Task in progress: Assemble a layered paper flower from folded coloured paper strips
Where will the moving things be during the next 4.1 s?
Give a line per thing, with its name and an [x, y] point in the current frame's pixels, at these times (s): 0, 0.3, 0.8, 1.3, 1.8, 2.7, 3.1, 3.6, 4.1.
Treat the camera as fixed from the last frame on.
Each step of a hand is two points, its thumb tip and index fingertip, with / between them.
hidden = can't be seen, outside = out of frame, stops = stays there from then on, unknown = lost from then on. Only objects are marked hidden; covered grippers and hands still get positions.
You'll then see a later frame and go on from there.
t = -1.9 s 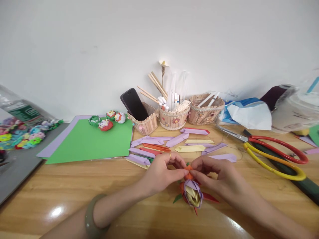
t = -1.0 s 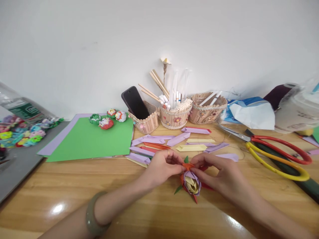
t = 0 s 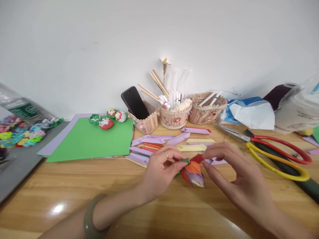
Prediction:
layered multicoloured paper flower: [192, 172] [191, 163] [186, 162] [185, 161] [191, 176] [192, 184] [192, 185] [193, 188] [192, 181]
left hand: [187, 162]/[188, 164] [183, 166]/[192, 167] [178, 157]/[182, 161] [177, 153]/[178, 157] [188, 159]/[183, 161] [192, 170]/[186, 167] [192, 171]/[187, 165] [193, 173]/[184, 169] [189, 169]/[186, 167]
right hand: [203, 162]/[202, 162] [198, 165]/[200, 174] [192, 163]/[198, 175] [195, 166]/[200, 176] [199, 156]/[194, 155] [189, 168]/[199, 174] [190, 170]/[197, 174] [194, 171]/[198, 178] [198, 170]/[197, 174]

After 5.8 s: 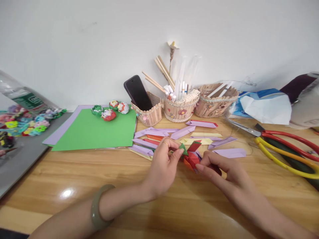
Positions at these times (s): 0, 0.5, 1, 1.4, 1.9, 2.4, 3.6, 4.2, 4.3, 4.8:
layered multicoloured paper flower: [191, 157] [190, 154] [198, 174] [194, 172] [195, 176] [193, 182] [191, 172] [197, 173] [199, 172] [196, 161]
left hand: [180, 148]/[180, 151] [180, 144]/[177, 147] [189, 148]/[191, 152] [192, 158]/[194, 154] [194, 158]/[189, 159] [199, 163]/[192, 162] [194, 162]/[188, 158] [191, 152]/[192, 149] [195, 156]/[192, 154] [188, 153]/[189, 155]
right hand: [196, 162]/[201, 176] [204, 168]/[210, 182] [196, 158]/[193, 161] [198, 160]/[192, 156] [199, 164]/[200, 166] [196, 167]/[199, 170] [195, 161]/[197, 168] [202, 159]/[200, 163] [204, 157]/[202, 159] [199, 153]/[203, 166]

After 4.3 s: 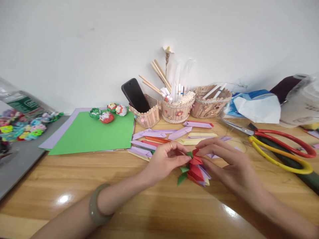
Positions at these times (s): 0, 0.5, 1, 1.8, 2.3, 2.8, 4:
layered multicoloured paper flower: [196, 171] [193, 160] [187, 160] [189, 160] [194, 164] [188, 155] [189, 161]
left hand: [191, 156]/[188, 154] [185, 153]/[186, 155] [177, 147]/[179, 149] [178, 143]/[178, 145] [182, 146]/[182, 142] [195, 165]/[188, 145] [192, 168]/[188, 151]
right hand: [200, 156]/[198, 159] [196, 152]/[199, 165] [193, 154]/[197, 166] [204, 150]/[205, 157] [201, 151]/[200, 149] [206, 157]/[208, 155] [190, 171]/[203, 176]

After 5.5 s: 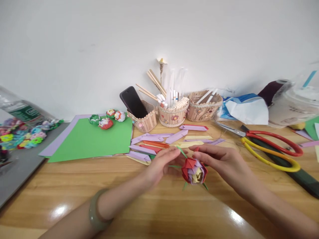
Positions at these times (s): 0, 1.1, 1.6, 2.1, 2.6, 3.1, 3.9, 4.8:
layered multicoloured paper flower: [194, 171] [191, 168] [192, 170] [193, 173] [190, 173] [195, 181] [191, 183] [187, 175]
left hand: [183, 152]/[189, 154] [187, 162]/[191, 158] [186, 163]/[193, 159] [185, 164]/[193, 158] [184, 165]/[188, 167] [192, 173]/[185, 169] [193, 168]/[185, 164] [183, 163]/[184, 163]
right hand: [191, 153]/[186, 157] [193, 165]/[189, 156] [194, 165]/[196, 167] [192, 166]/[200, 166] [192, 171]/[197, 171] [192, 170]/[198, 171] [189, 164]/[193, 166] [191, 164]/[189, 164]

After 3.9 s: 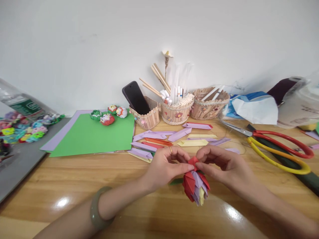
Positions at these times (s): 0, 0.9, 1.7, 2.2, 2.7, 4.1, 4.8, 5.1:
layered multicoloured paper flower: [196, 183] [191, 174] [192, 159] [189, 158] [187, 157] [197, 173] [196, 177] [194, 181]
left hand: [199, 168]/[190, 163] [187, 162]/[188, 162] [188, 158]/[190, 159] [183, 151]/[180, 155] [180, 149]/[177, 152] [187, 147]/[190, 149] [196, 163]/[191, 160] [195, 161]/[188, 159]
right hand: [194, 163]/[198, 166] [196, 163]/[193, 163] [195, 159]/[195, 167] [191, 162]/[197, 176] [190, 161]/[197, 174] [194, 156]/[187, 154] [191, 160]/[193, 164] [194, 162]/[195, 166]

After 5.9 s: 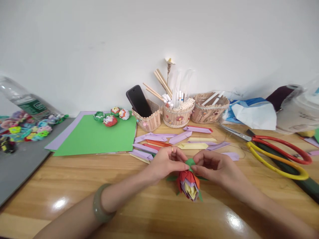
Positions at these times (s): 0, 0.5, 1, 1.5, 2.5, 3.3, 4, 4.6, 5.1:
layered multicoloured paper flower: [188, 182] [188, 180] [190, 180] [190, 168] [190, 182] [191, 185] [193, 179] [190, 167] [189, 179]
left hand: [196, 169]/[186, 161] [190, 166]/[184, 163] [184, 166]/[183, 164] [178, 160]/[180, 154] [190, 160]/[192, 161] [191, 168]/[186, 167] [185, 165]/[188, 164] [180, 158]/[180, 157] [191, 161]/[192, 165]
right hand: [189, 168]/[194, 170] [190, 164]/[191, 170] [192, 164]/[188, 165] [196, 152]/[193, 154] [190, 161]/[187, 165] [188, 167]/[194, 171] [193, 164]/[193, 169] [195, 152]/[193, 152] [190, 163]/[186, 159]

